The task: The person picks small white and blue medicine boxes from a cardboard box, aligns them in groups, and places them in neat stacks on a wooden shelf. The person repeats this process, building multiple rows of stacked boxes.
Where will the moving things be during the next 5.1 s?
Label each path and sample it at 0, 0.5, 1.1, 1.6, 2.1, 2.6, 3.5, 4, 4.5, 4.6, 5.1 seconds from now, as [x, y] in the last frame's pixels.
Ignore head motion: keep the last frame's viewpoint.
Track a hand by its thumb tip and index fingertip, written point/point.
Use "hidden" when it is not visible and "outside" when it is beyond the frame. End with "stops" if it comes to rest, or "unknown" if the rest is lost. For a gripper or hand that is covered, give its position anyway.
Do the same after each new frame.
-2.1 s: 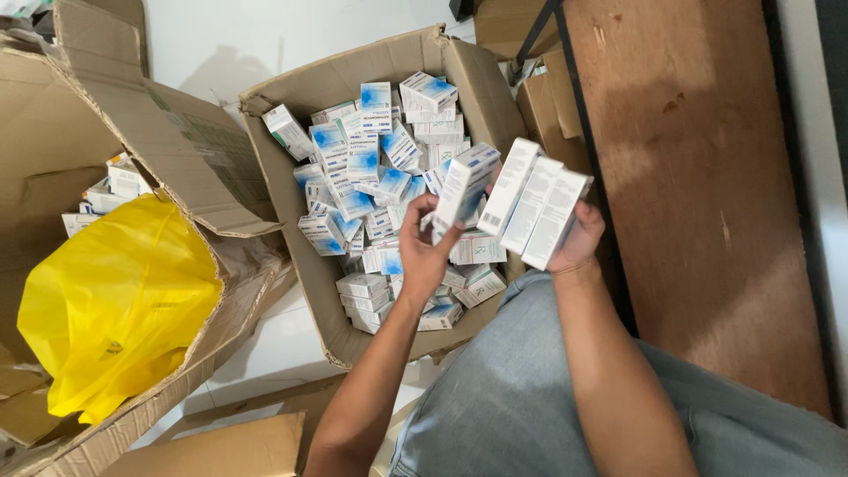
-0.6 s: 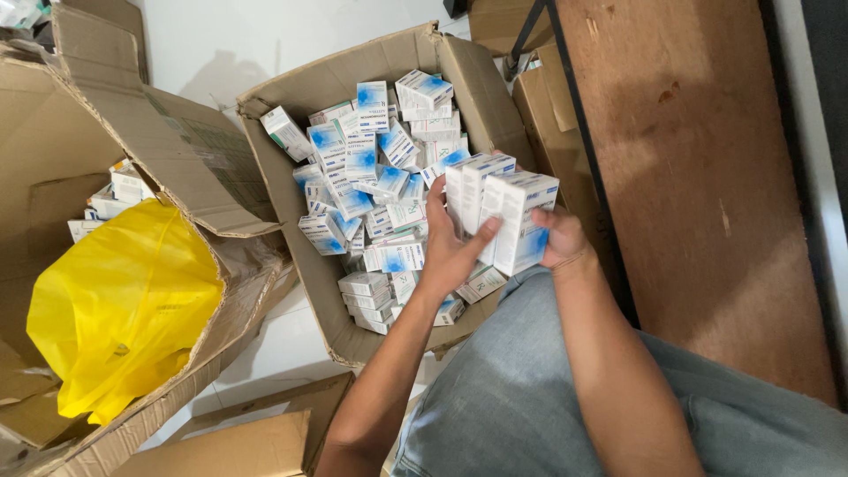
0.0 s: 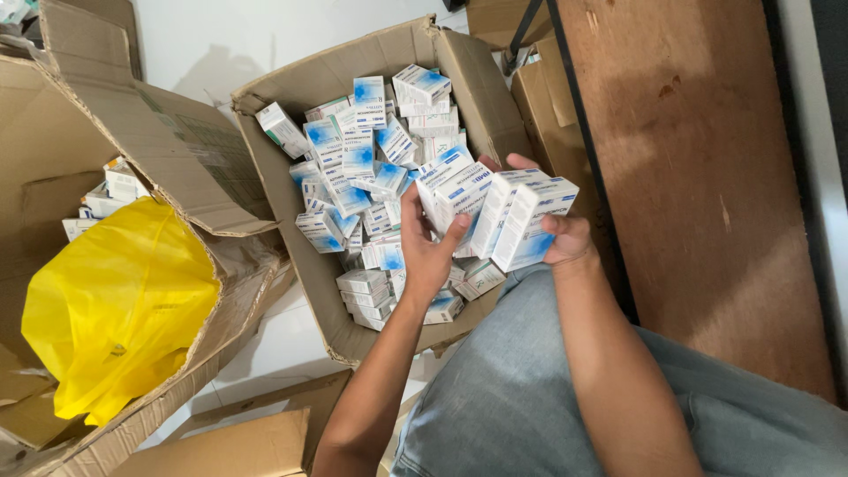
bunch of white and blue medicine boxes: [517, 217] [514, 222] [509, 216] [505, 225] [497, 232] [495, 227] [518, 203] [528, 202] [542, 199] [554, 194] [587, 169]
white and blue medicine box: [444, 189] [440, 195] [425, 193] [423, 191] [434, 185] [448, 195] [460, 202] [477, 201] [491, 195] [505, 189] [551, 150]
left hand: [467, 216]/[431, 180] [481, 225]/[428, 187] [452, 205]/[421, 195] [434, 191]/[420, 180] [442, 195]/[419, 179] [433, 197]/[435, 183] [493, 235]/[458, 185] [518, 253]/[469, 185] [532, 252]/[473, 181] [543, 246]/[480, 181] [450, 188]/[433, 182]
right hand: [546, 226]/[508, 160] [547, 228]/[503, 169] [539, 220]/[505, 172] [537, 228]/[496, 183] [529, 229]/[485, 193] [514, 221]/[481, 185] [563, 186]/[512, 143] [581, 180]/[533, 163] [593, 181]/[530, 159] [591, 165]/[525, 146] [617, 161]/[565, 131]

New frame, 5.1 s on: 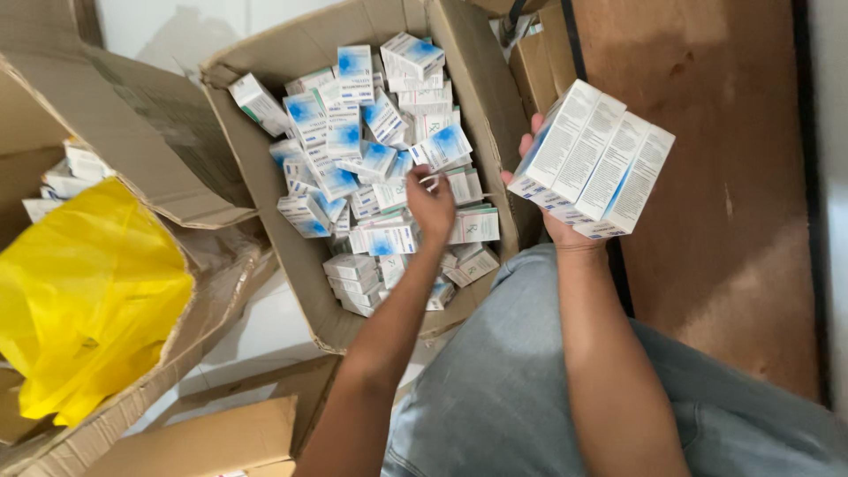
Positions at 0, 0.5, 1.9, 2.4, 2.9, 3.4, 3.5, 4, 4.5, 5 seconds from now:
bunch of white and blue medicine boxes: [592, 162] [587, 160] [548, 294] [543, 334] [574, 337] [594, 266] [587, 248] [582, 282] [577, 259] [572, 362]
white and blue medicine box: [554, 139] [546, 140] [498, 277] [484, 313] [532, 315] [550, 239] [544, 222] [537, 258] [532, 235] [526, 334]
white and blue medicine box: [441, 147] [447, 134] outside outside outside [546, 437] [525, 390] outside [501, 392] hidden
left hand: [443, 174]/[426, 167] [446, 164]/[420, 171] [376, 248]/[415, 230] [454, 265]/[430, 228] [489, 314]/[486, 277] outside outside outside outside [539, 364]/[484, 305]
right hand: [625, 154]/[570, 119] [630, 151]/[565, 115] [624, 303]/[563, 228] [606, 356]/[533, 254] [668, 334]/[591, 267] [635, 252]/[592, 220] [625, 244]/[581, 215] [665, 304]/[582, 234] [655, 274]/[599, 225] [669, 380]/[584, 276]

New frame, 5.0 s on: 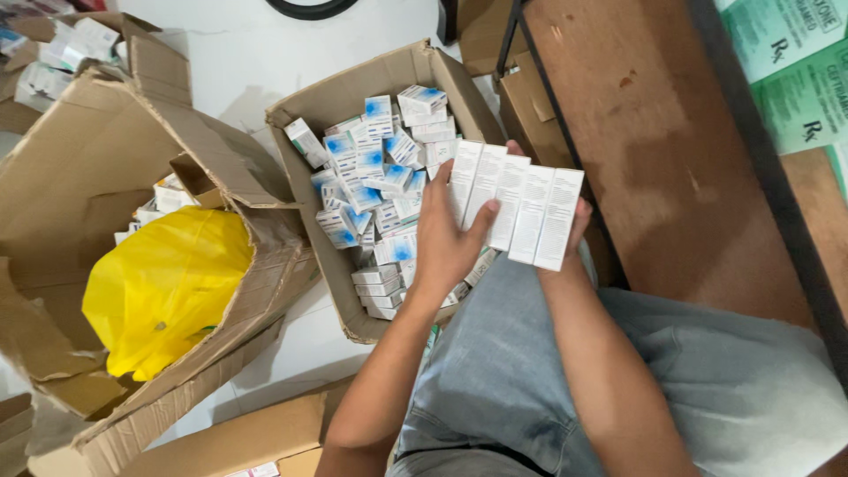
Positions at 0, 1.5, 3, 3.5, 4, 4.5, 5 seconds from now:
bunch of white and blue medicine boxes: [522, 207] [518, 229] [534, 261] [742, 470] outside outside outside
white and blue medicine box: [485, 188] [481, 225] [500, 230] [708, 413] outside outside outside
white and blue medicine box: [461, 182] [454, 224] [485, 217] [692, 389] outside outside outside
left hand: [495, 205]/[450, 163] [491, 233]/[471, 178] [526, 282]/[506, 201] [709, 463]/[680, 333] outside outside outside
right hand: [590, 198]/[525, 151] [585, 207]/[521, 180] [571, 251]/[532, 227] outside/[787, 411] outside outside outside

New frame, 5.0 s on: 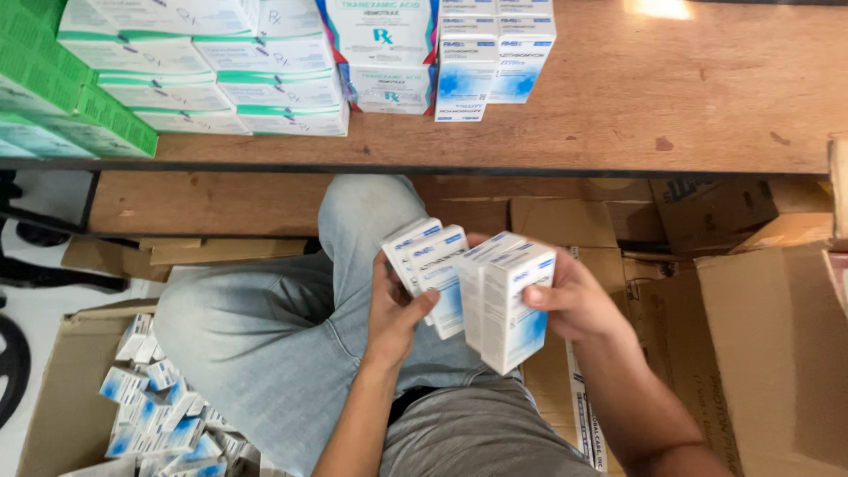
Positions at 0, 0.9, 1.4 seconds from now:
bunch of white and blue medicine boxes: [506, 299] [501, 110] [491, 115]
white and blue medicine box: [444, 281] [430, 301] [427, 301]
white and blue medicine box: [411, 256] [391, 267] [389, 268]
left hand: [434, 294]/[402, 241] [412, 311]/[387, 261] [410, 312]/[384, 263]
right hand: [525, 293]/[489, 240] [489, 147]/[514, 103] [475, 144]/[532, 79]

